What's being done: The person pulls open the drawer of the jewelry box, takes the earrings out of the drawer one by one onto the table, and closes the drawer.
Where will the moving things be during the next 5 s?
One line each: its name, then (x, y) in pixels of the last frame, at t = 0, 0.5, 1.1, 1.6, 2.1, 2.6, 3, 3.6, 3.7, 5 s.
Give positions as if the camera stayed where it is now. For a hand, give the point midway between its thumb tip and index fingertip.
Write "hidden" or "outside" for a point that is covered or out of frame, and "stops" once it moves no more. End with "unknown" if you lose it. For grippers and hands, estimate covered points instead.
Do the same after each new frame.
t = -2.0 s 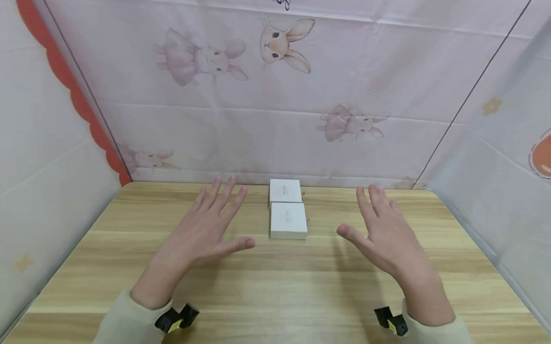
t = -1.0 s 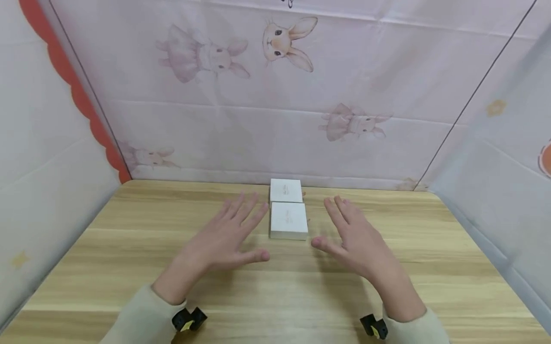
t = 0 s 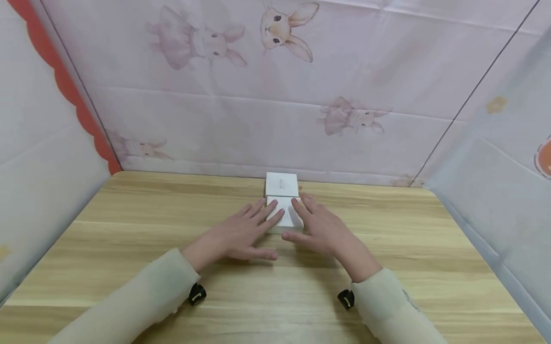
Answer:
white jewelry box with sliding drawer: (283, 213) (280, 213) (282, 215) (284, 221) (284, 226) (286, 231) (286, 236) (285, 239) (285, 240) (284, 258)
right hand: (285, 216) (284, 218) (286, 220) (287, 225) (287, 229) (288, 235) (288, 238) (288, 242) (288, 243) (290, 260)

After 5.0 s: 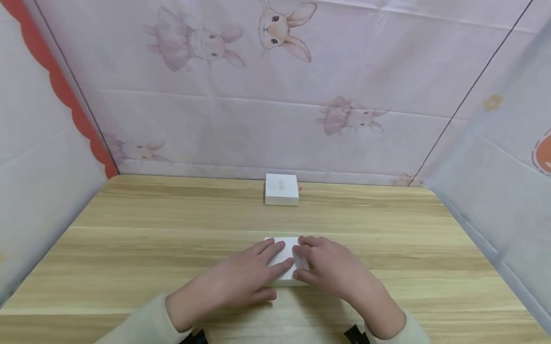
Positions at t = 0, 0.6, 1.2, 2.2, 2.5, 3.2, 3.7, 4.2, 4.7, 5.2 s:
left hand: (281, 278) (292, 278) (294, 277) (291, 273) stops
right hand: (291, 262) (311, 248) (305, 260) (309, 265) (308, 265) (309, 267) (311, 267) (309, 269) stops

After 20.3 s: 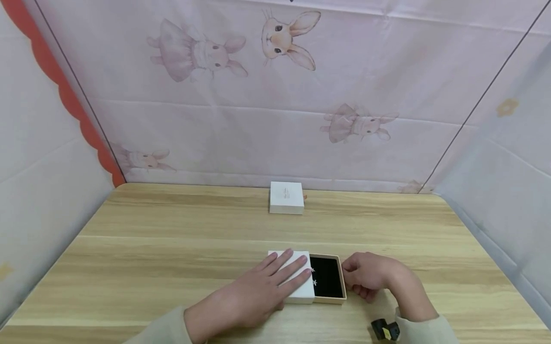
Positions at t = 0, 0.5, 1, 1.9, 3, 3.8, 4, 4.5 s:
small silver earring: (313, 270) (313, 270) (313, 270) (313, 270) (314, 269) (317, 267) (320, 267) (335, 263)
right hand: (346, 285) (346, 285) (346, 284) (317, 270) (312, 272) (316, 271) (318, 269) (331, 260)

